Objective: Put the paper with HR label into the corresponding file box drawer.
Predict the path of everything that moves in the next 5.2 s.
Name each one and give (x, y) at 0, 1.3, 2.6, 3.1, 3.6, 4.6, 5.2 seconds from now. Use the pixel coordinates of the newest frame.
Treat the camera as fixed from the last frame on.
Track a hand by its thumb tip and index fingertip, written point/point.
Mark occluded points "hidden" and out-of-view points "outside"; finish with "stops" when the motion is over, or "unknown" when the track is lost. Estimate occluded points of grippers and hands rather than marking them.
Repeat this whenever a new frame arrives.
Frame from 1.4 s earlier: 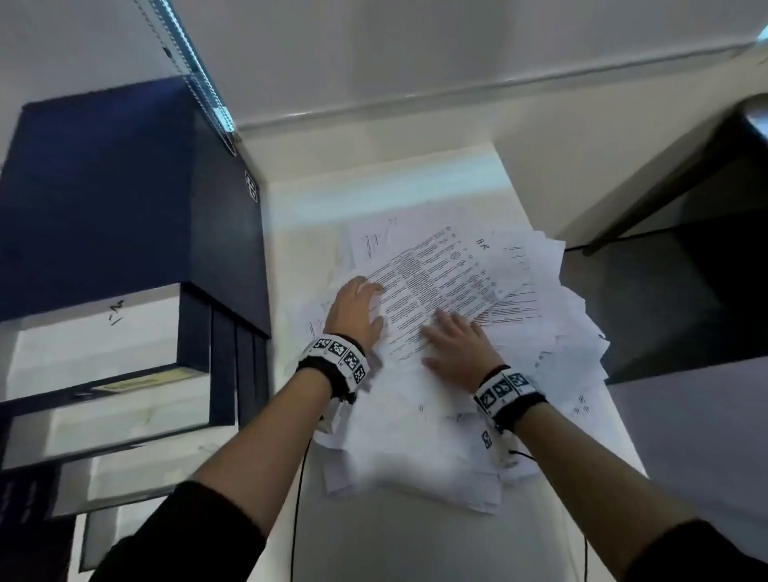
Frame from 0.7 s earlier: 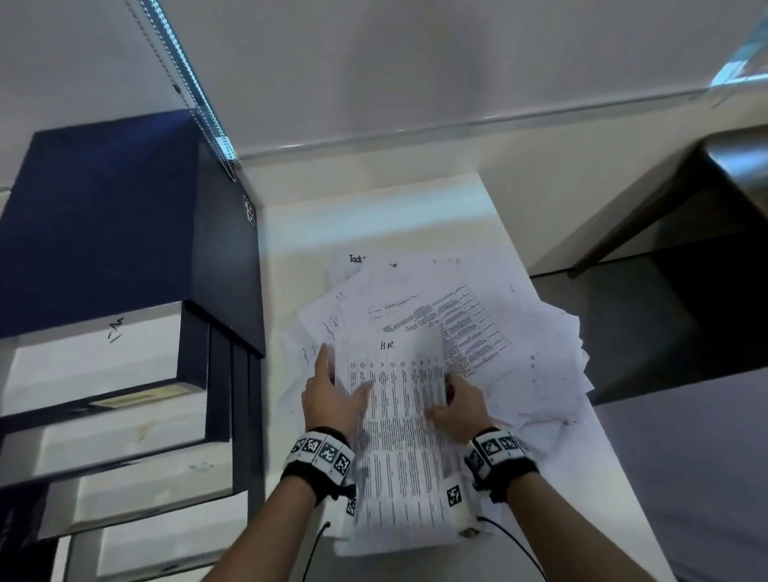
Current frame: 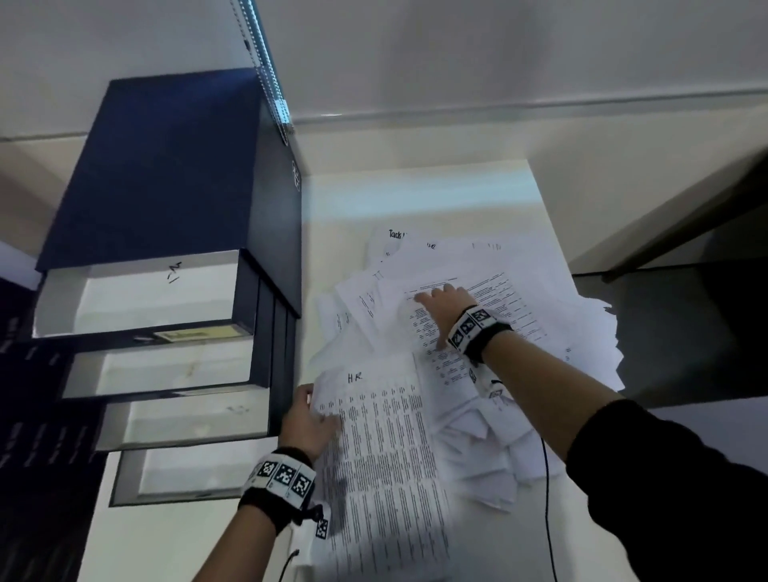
HR-labeled printed sheets: (378, 462) (422, 341) (95, 469) (120, 411) (183, 373) (175, 364) (175, 364)
Admin-labeled printed sheets: hidden hidden (453, 340) (453, 340) (453, 340) (428, 414) (495, 356)
left hand: (334, 419)/(322, 393) (377, 348)/(362, 321) outside (36, 470)/(51, 458) (126, 389)/(140, 383) (382, 431)/(363, 382) (377, 417)/(361, 400)
right hand: (439, 349)/(419, 296) (469, 328)/(469, 306) (221, 415)/(207, 392) (189, 428)/(186, 421) (403, 371)/(405, 348) (452, 404)/(454, 337) (536, 356)/(548, 373)

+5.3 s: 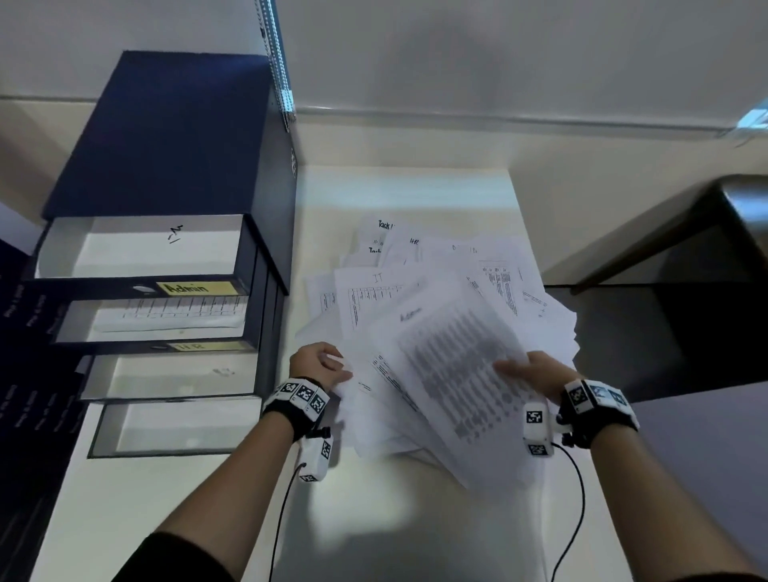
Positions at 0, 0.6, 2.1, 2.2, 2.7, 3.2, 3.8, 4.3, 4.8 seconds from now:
HR-labeled printed sheets: (386, 382) (382, 359) (380, 292) (371, 316) (418, 221) (215, 292) (132, 424) (163, 344) (175, 317)
Admin-labeled printed sheets: (456, 372) (478, 375) (427, 441) stops
left hand: (347, 381)/(341, 365) (314, 341)/(333, 337) (357, 336)/(349, 314) (354, 325)/(344, 319) (375, 233)/(367, 218) (144, 242)/(138, 219) (19, 452)/outside (80, 381)/(69, 356) (109, 323)/(97, 307)
right hand: (493, 363)/(506, 376) (516, 378)/(520, 383) (417, 316)/(438, 293) (415, 329)/(421, 316) (448, 232)/(449, 227) (290, 255)/(309, 162) (206, 360)/(187, 355) (209, 362)/(205, 351) (197, 340)/(193, 334)

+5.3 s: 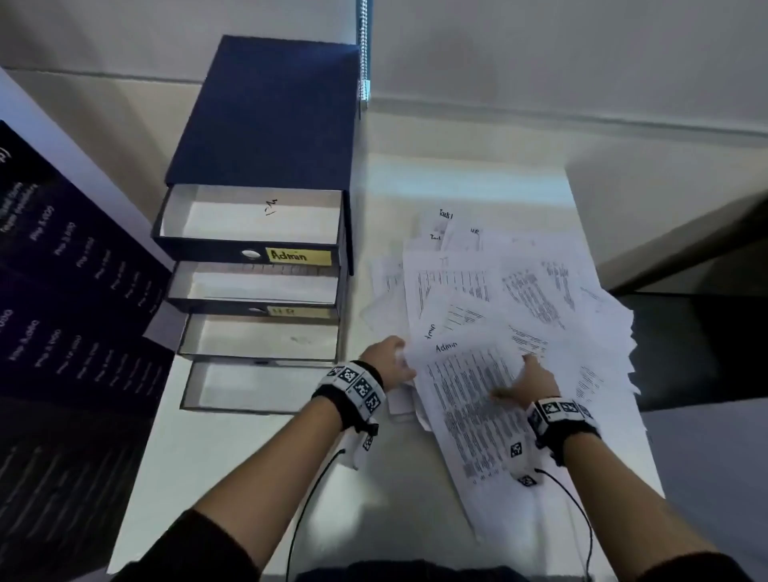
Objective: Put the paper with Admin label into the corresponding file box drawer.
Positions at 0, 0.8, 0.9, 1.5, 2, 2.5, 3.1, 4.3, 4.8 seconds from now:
Admin-labeled printed sheets: (474, 414) (444, 373) (447, 322) (408, 216) (263, 268) (274, 237) (277, 212) (231, 207) (231, 207)
Admin-labeled printed sheet: hidden hidden hidden hidden hidden hidden (436, 325) (494, 339) (324, 285)
left hand: (416, 372)/(406, 349) (433, 300)/(437, 292) (432, 260)/(424, 248) (357, 216)/(335, 202) (122, 287)/(98, 266) (176, 248)/(168, 243) (287, 222)/(287, 244) (449, 293)/(433, 294) (225, 273)/(240, 223)
right hand: (492, 394)/(520, 371) (507, 323)/(519, 318) (516, 294)/(523, 291) (475, 209)/(514, 148) (292, 283)/(289, 262) (289, 288)/(289, 275) (426, 247)/(422, 244) (526, 298)/(526, 286) (400, 230)/(390, 210)

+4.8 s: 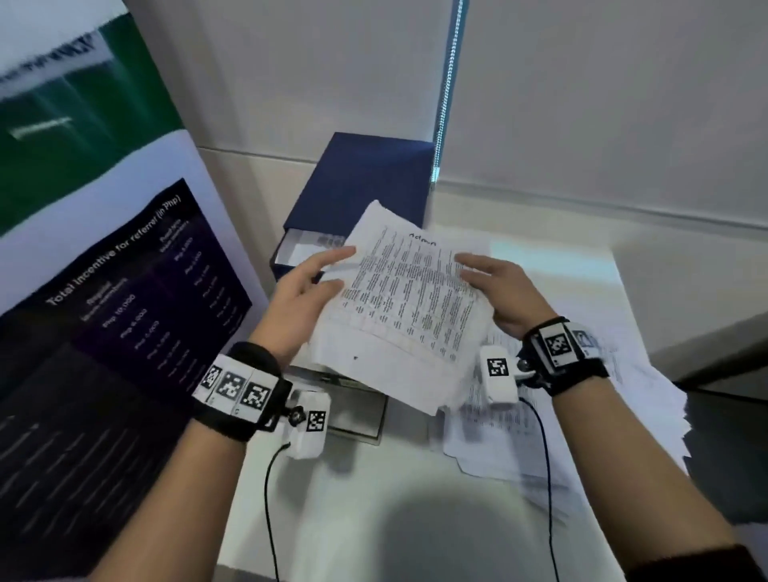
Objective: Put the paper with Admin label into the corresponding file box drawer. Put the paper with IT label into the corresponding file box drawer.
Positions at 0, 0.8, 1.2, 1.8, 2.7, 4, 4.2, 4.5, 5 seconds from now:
Admin-labeled printed sheet: (402, 306) (341, 264) (347, 279) (352, 260) stops
IT-labeled printed sheet: (467, 393) (467, 393) (467, 393) (467, 393) (496, 388) (490, 334) (387, 381) (293, 448) (308, 380)
left hand: (338, 285)/(354, 252) (297, 255)/(299, 243) (290, 280)/(295, 256) (310, 242)/(312, 246) (475, 304)/(488, 305) (441, 324)/(413, 273) (340, 357)/(344, 306) (247, 413)/(258, 392) (274, 385)/(266, 372)
right hand: (462, 275)/(455, 260) (378, 280)/(380, 280) (394, 273)/(396, 266) (344, 323)/(348, 294) (508, 390)/(551, 383) (523, 312)/(548, 269) (433, 339)/(447, 286) (347, 405)/(343, 389) (357, 408)/(352, 393)

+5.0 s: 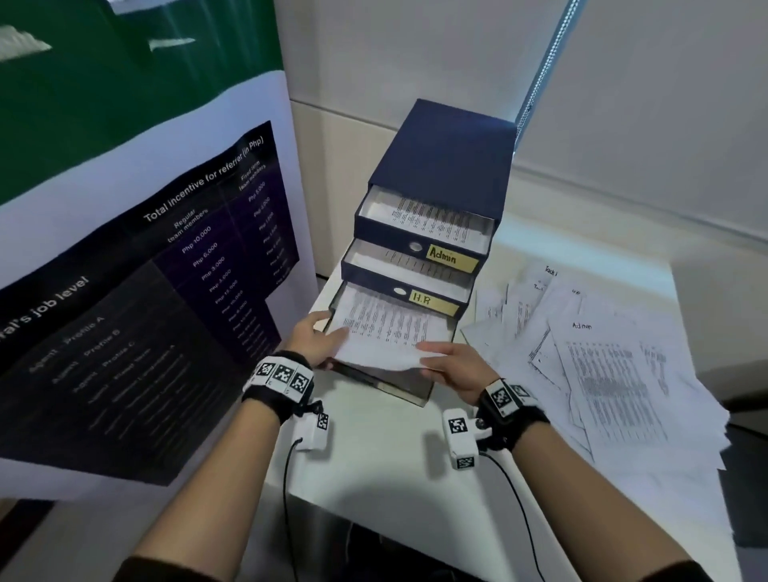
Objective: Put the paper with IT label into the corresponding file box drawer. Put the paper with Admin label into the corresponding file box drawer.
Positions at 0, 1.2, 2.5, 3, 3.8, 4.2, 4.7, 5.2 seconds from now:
IT-labeled printed sheet: (386, 330) (413, 323) (328, 414) (362, 383) (411, 367) (394, 357) stops
Admin-labeled sheet bundle: (612, 390) (612, 390) (612, 390) (612, 390) (612, 390) (560, 392) (545, 397) (549, 424)
left hand: (345, 331)/(336, 319) (396, 317)/(357, 297) (302, 384)/(292, 340) (331, 376)/(329, 358) (409, 354)/(410, 356) (526, 366)/(514, 357) (525, 357)/(495, 324) (535, 357)/(528, 358)
right hand: (422, 366)/(417, 352) (460, 341)/(447, 346) (380, 393)/(378, 380) (391, 410)/(388, 404) (524, 387)/(520, 395) (553, 415)/(548, 422) (630, 398)/(656, 398) (618, 407)/(623, 398)

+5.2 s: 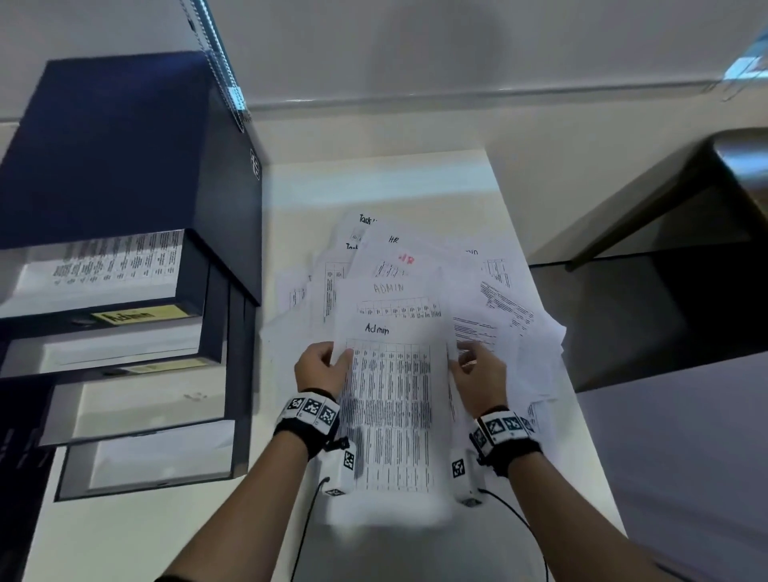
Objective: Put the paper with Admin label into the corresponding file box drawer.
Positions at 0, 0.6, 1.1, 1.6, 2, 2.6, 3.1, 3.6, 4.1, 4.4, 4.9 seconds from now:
Admin-labeled sheet bundle: (391, 414) (371, 422) (397, 401) (400, 274) (399, 270) (49, 383) (62, 322) (110, 265) (103, 271) stops
Admin-labeled printed sheet: hidden hidden hidden (382, 412) (382, 412) hidden hidden hidden (374, 374) (374, 370) (403, 374)
left hand: (349, 350)/(344, 353) (336, 362)/(327, 367) (370, 362)/(373, 347) (350, 267)/(339, 250) (315, 306)/(315, 315) outside outside (22, 296)/(35, 308) (286, 318)/(293, 319) (333, 352)/(321, 341) (358, 345)/(339, 337)
right hand: (451, 360)/(453, 348) (392, 387)/(403, 399) (426, 376)/(423, 384) (436, 281)/(473, 252) (413, 312)/(424, 320) (74, 366)/(66, 345) (76, 397)/(73, 375) (111, 274)/(120, 274) (414, 387)/(465, 360) (411, 383)/(418, 374) (443, 366)/(455, 371)

